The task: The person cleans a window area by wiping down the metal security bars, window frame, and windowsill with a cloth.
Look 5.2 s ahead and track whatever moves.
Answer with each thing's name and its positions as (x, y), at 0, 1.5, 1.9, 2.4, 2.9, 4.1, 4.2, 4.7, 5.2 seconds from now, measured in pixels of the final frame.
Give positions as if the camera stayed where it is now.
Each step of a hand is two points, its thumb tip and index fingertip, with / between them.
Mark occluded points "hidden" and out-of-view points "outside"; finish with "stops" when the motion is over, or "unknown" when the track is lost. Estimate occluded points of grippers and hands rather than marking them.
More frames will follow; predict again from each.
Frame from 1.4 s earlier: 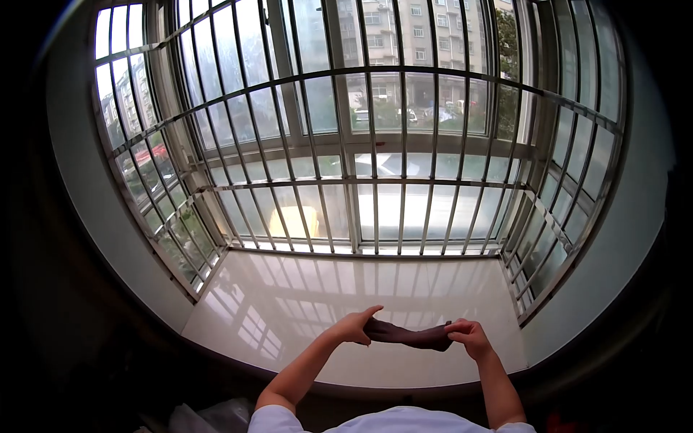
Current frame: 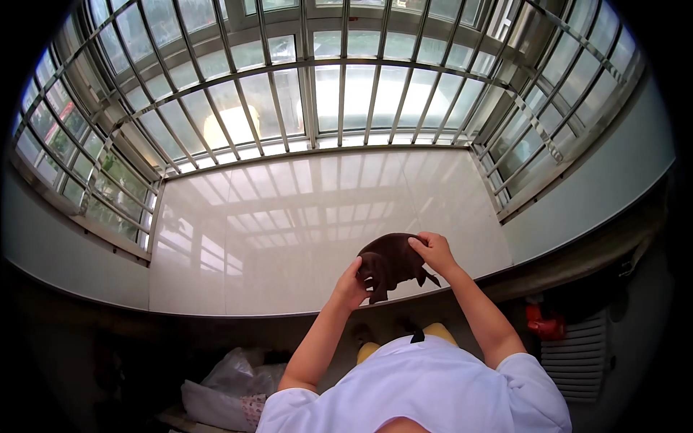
dark brown cloth: (392, 261) (277, 300) (254, 309) (253, 282) (232, 277) (225, 262) (226, 264) (226, 264) (245, 257)
left hand: (359, 258)/(374, 260) (269, 300)/(262, 301) (249, 308)/(241, 313) (264, 283)/(253, 282) (237, 280)/(227, 279) (233, 261)/(220, 262) (233, 262)/(220, 263) (234, 262)/(221, 263) (251, 259)/(240, 259)
right hand: (411, 240)/(415, 247) (490, 214)/(484, 214) (456, 222)/(449, 227) (443, 210)/(440, 207) (325, 57)/(328, 47) (307, 16)/(308, 19) (311, 10)/(314, 14) (293, 17)/(304, 17) (298, 21)/(304, 25)

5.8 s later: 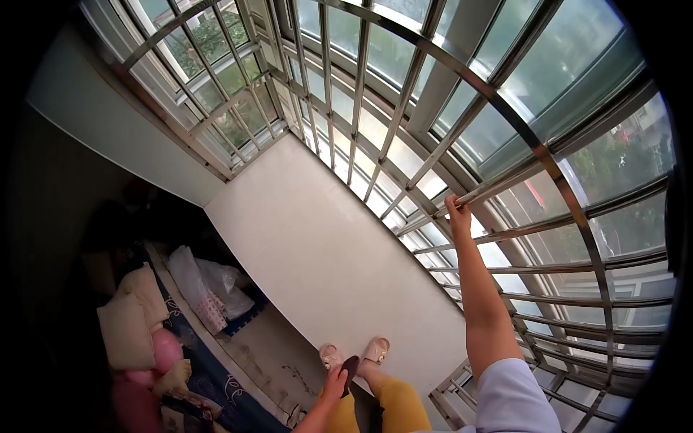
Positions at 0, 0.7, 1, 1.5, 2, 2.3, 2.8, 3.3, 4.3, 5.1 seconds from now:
dark brown cloth: (348, 371) (347, 362) (346, 355) (583, 347) (572, 430) hidden hidden hidden hidden hidden
left hand: (344, 371)/(345, 367) (278, 389)/(267, 383) (343, 359)/(337, 353) (570, 366)/(580, 350) (578, 432)/(591, 431) unknown
right hand: (446, 198)/(448, 198) (458, 415)/(455, 407) (477, 394)/(477, 384) (556, 376)/(532, 356) (568, 428)/(573, 406) unknown

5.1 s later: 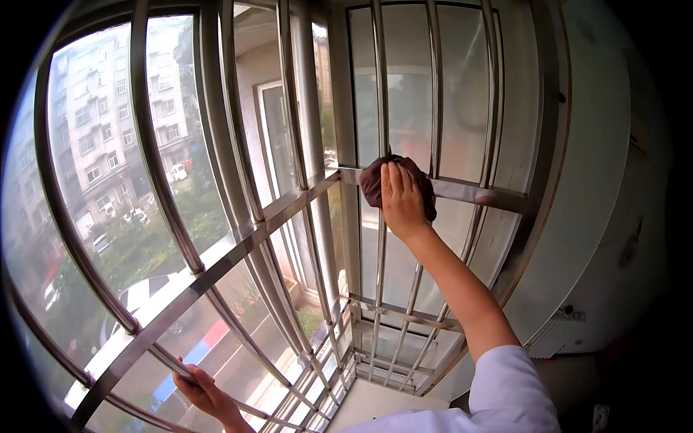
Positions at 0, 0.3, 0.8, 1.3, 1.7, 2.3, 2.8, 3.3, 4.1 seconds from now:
dark brown cloth: (394, 182) (389, 175) (384, 171) (403, 162) (339, 163) (338, 182) (316, 179) (287, 204) (286, 221)
right hand: (391, 189)/(390, 166) (395, 182)/(394, 163) (388, 184)/(400, 178) (384, 160)/(403, 148) (346, 175)/(353, 166) (328, 174)/(329, 163) (305, 166)/(314, 175) (277, 214)/(277, 194) (271, 216)/(269, 206)

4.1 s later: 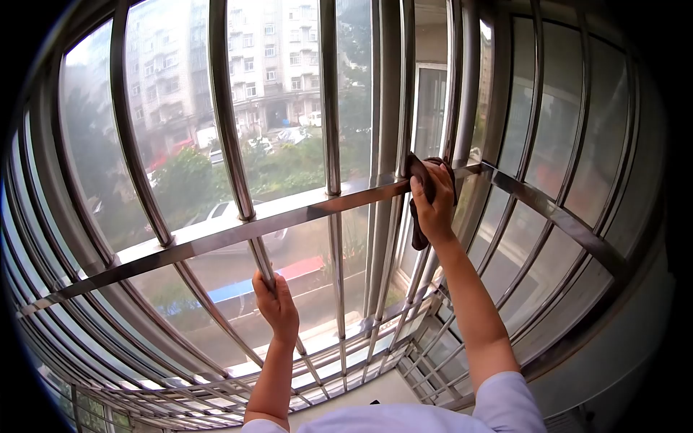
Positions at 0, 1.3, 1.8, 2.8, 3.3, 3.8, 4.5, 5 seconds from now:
dark brown cloth: (426, 186) (375, 200) (383, 190) (440, 198) (411, 291) (509, 215) (471, 302) (548, 237)
left hand: (278, 276)/(272, 270) (281, 280)/(276, 273) (282, 281)/(272, 266) (278, 278)/(265, 266) (279, 277)/(271, 269) (275, 277)/(264, 265) (341, 315)/(337, 309) (437, 249)/(431, 231)
right hand: (415, 176)/(415, 168) (349, 178)/(373, 188) (381, 206)/(384, 182) (431, 193)/(441, 190) (407, 286)/(415, 281) (502, 202)/(510, 207) (474, 296)/(476, 296) (540, 224)/(545, 232)

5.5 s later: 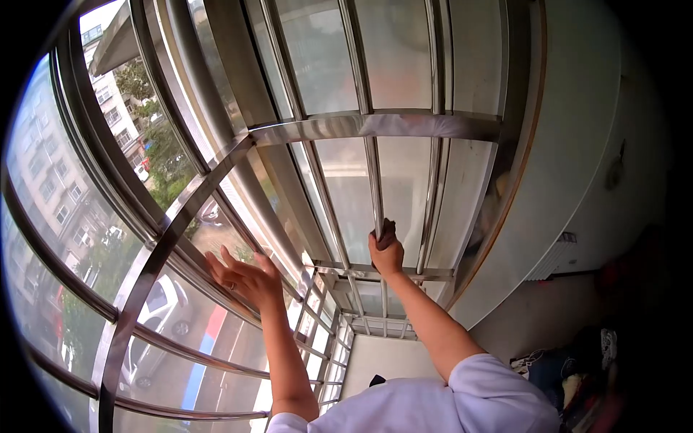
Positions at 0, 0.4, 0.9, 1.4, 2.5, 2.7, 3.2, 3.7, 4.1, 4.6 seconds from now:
dark brown cloth: (384, 233) (424, 257) (424, 166) (423, 234) (357, 335) (327, 346) (195, 264) (260, 309) (263, 371) (152, 321)
left hand: (253, 255)/(224, 246) (254, 261)/(234, 250) (222, 306)/(213, 301) (241, 299)/(236, 284) (357, 339)/(340, 316) (321, 344)/(321, 333) (215, 270)/(196, 260) (267, 312)/(259, 305) (260, 373)/(247, 374) (172, 333)/(153, 322)
right hand: (371, 235)/(381, 224) (432, 244)/(429, 241) (421, 142)/(435, 140) (417, 228)/(422, 224) (366, 321)/(347, 320) (327, 330)/(319, 321) (260, 235)/(256, 220) (223, 206)/(222, 221) stops

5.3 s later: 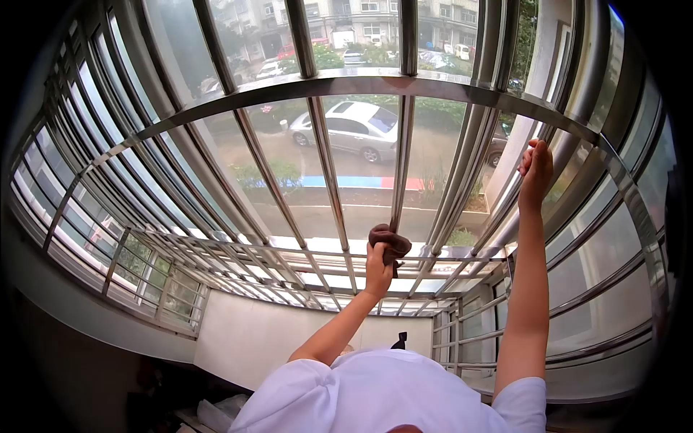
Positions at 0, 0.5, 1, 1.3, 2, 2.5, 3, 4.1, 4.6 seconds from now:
dark brown cloth: (388, 244) (331, 109) (351, 229) (313, 245) (259, 128) (302, 227) (217, 209) (266, 229) (212, 250)
left hand: (388, 253)/(387, 243) (339, 125)/(332, 102) (353, 236)/(355, 227) (315, 245)/(308, 235) (270, 142)/(259, 124) (307, 233)/(307, 222) (232, 213)/(221, 201) (271, 235)/(270, 224) (210, 241)/(212, 236)
right hand: (543, 143)/(528, 145) (544, 143)/(528, 144) (545, 142)/(529, 143) (544, 144)/(529, 141) (542, 146)/(532, 141) (544, 146)/(534, 140) (548, 146)/(539, 140) (544, 152)/(537, 142) (341, 227)/(338, 217)

